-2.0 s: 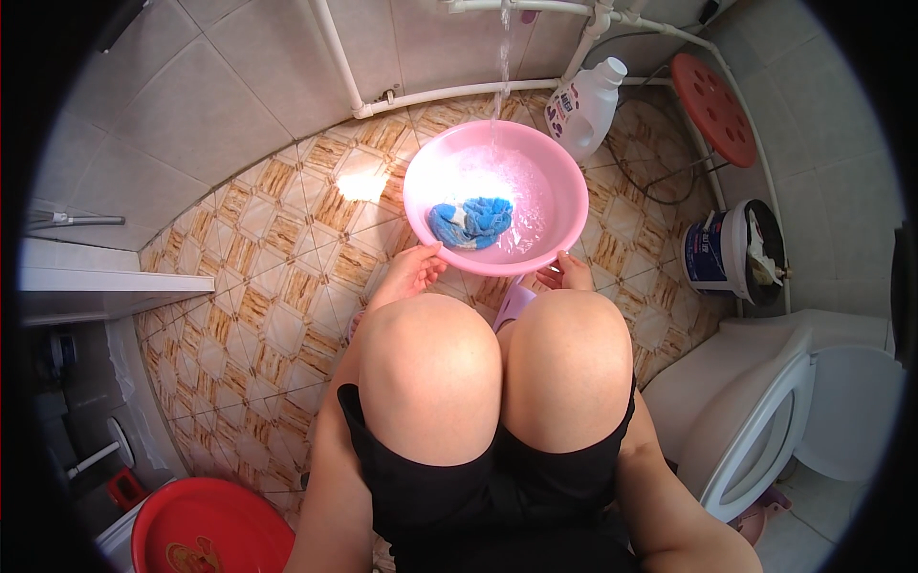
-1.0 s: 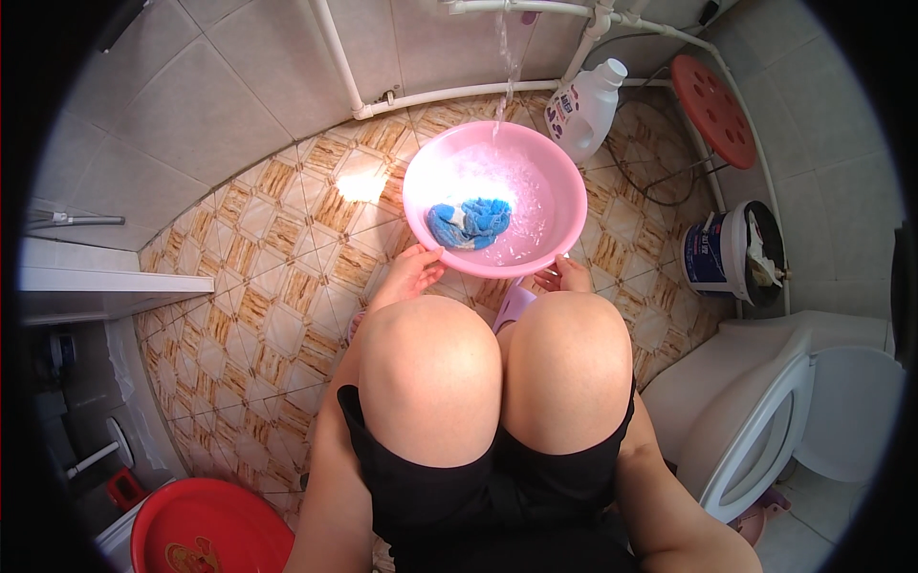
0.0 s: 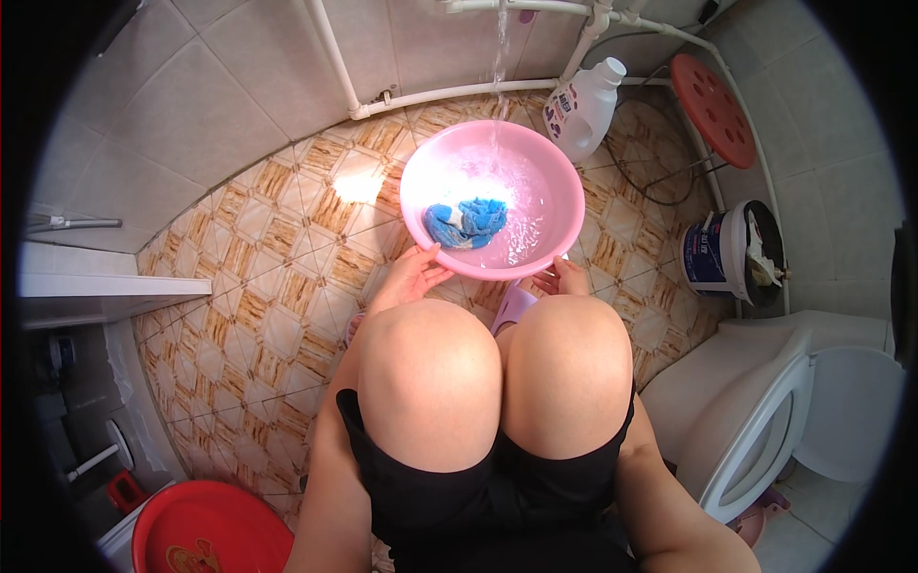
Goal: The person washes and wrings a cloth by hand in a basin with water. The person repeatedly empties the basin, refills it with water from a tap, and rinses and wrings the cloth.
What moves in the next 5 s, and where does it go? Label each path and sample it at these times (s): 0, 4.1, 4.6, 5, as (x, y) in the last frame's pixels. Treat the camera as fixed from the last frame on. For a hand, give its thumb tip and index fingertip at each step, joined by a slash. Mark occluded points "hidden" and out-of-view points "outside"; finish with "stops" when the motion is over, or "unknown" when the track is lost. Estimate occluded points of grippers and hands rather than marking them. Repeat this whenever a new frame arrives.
pink plastic basin: (492, 199) (486, 201) (459, 200) (456, 196)
blue and white cloth: (465, 222) (465, 222) (465, 222) (431, 227)
left hand: (437, 244)/(442, 244) (417, 243)/(424, 247) (376, 220)/(374, 224) (407, 217)/(416, 226)

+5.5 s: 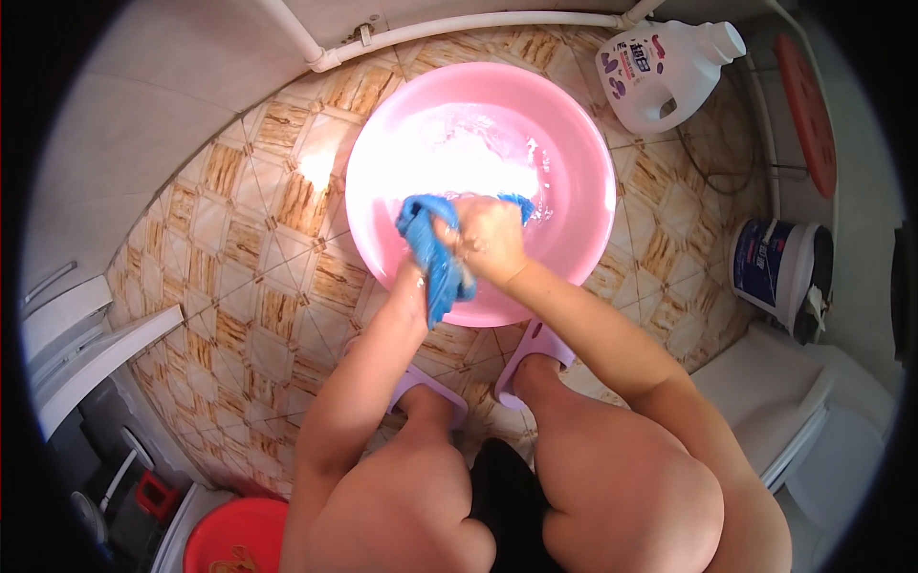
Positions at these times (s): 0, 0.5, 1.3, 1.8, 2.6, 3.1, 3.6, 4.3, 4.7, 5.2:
blue and white cloth: (436, 244) (471, 208) (477, 220) (503, 217) (474, 218) (487, 219) (498, 225) (481, 214) (479, 205) (471, 230)
left hand: (443, 225)/(456, 217) (407, 187)/(406, 192) (445, 241)/(445, 218) (409, 247)/(418, 224) (434, 205)/(437, 203) (413, 199)/(442, 193) (448, 232)/(471, 213) (442, 198)/(452, 200) (411, 210)/(425, 211) (416, 202)/(454, 189)
right hand: (435, 220)/(458, 230) (540, 184)/(550, 157) (497, 271)/(501, 261) (598, 214)/(596, 210) (475, 184)/(468, 159) (437, 242)/(442, 231) (428, 257)/(441, 249) (497, 146)/(509, 128) (480, 191)/(471, 158) (423, 278)/(417, 261)

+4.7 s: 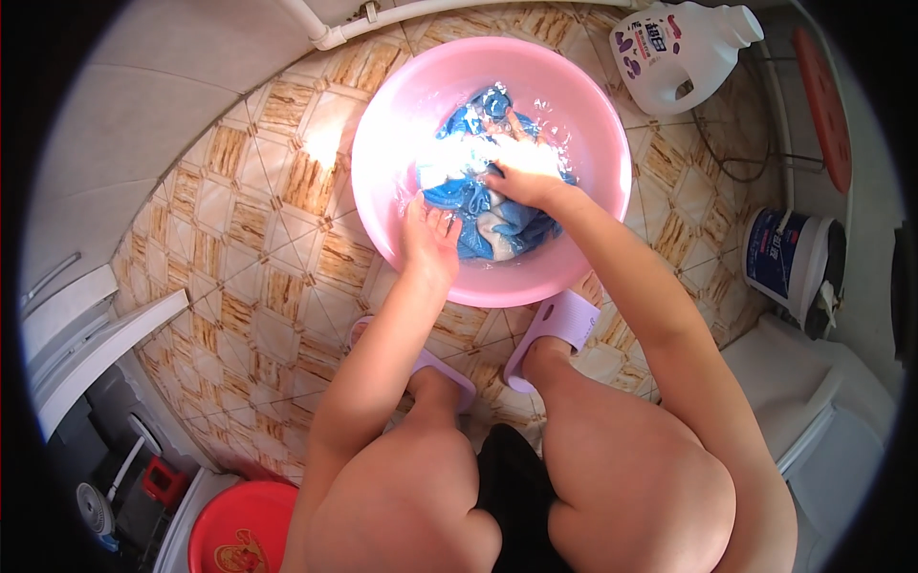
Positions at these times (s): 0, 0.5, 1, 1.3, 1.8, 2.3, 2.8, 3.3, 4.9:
blue and white cloth: (488, 183) (479, 209) (474, 212) (472, 224) (468, 164) (469, 167) (449, 213) (504, 192) (479, 176)
left hand: (417, 190)/(431, 191) (422, 180)/(461, 168) (459, 219)/(475, 207) (455, 204)/(478, 198) (422, 175)/(424, 181) (436, 182)/(456, 200) (448, 202)/(465, 195) (440, 225)/(416, 190) (436, 183)/(471, 189)
right hand: (488, 170)/(479, 137) (429, 259)/(423, 242) (452, 219)/(465, 205) (466, 174)/(483, 171) (471, 213)/(464, 166) (479, 196)/(508, 159) (428, 230)/(454, 220) (593, 179)/(575, 165) (486, 223)/(484, 208)

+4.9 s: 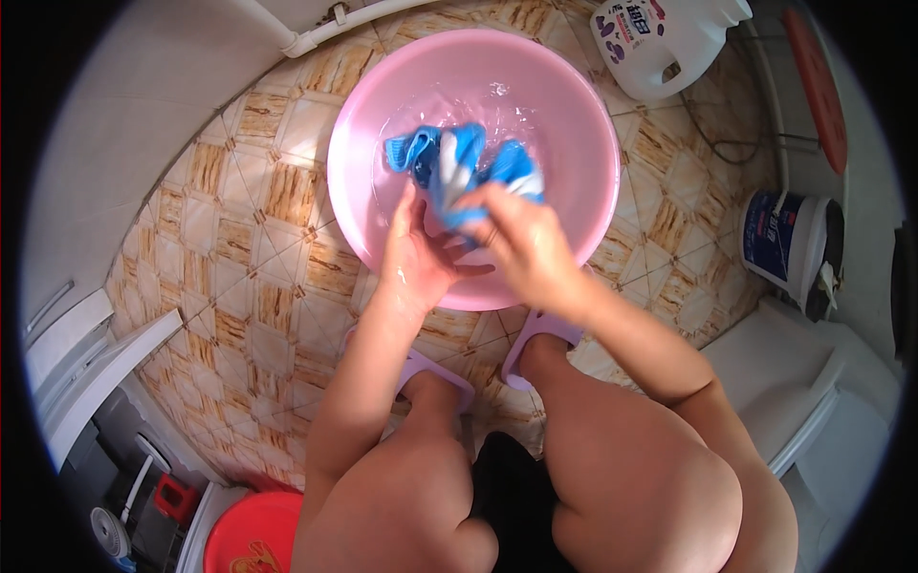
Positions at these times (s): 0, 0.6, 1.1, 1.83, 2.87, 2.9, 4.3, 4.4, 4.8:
blue and white cloth: (462, 175) (436, 212) (427, 245) (449, 179) (423, 200) (417, 201) (452, 158) stops
left hand: (419, 183)/(457, 187) (402, 206)/(444, 195) (399, 229)/(435, 217) (417, 215)/(403, 214) (407, 208)/(417, 183) (399, 207)/(413, 184) (392, 204)/(380, 198) (398, 205)/(391, 207) (385, 187)/(384, 203)
right hand: (472, 224)/(469, 208) (439, 237)/(432, 207) (402, 215)/(429, 220) (481, 218)/(460, 170) (458, 181)/(458, 162) (459, 184)/(454, 160) (477, 196)/(471, 156) (466, 215)/(444, 170) (461, 197)/(449, 153)

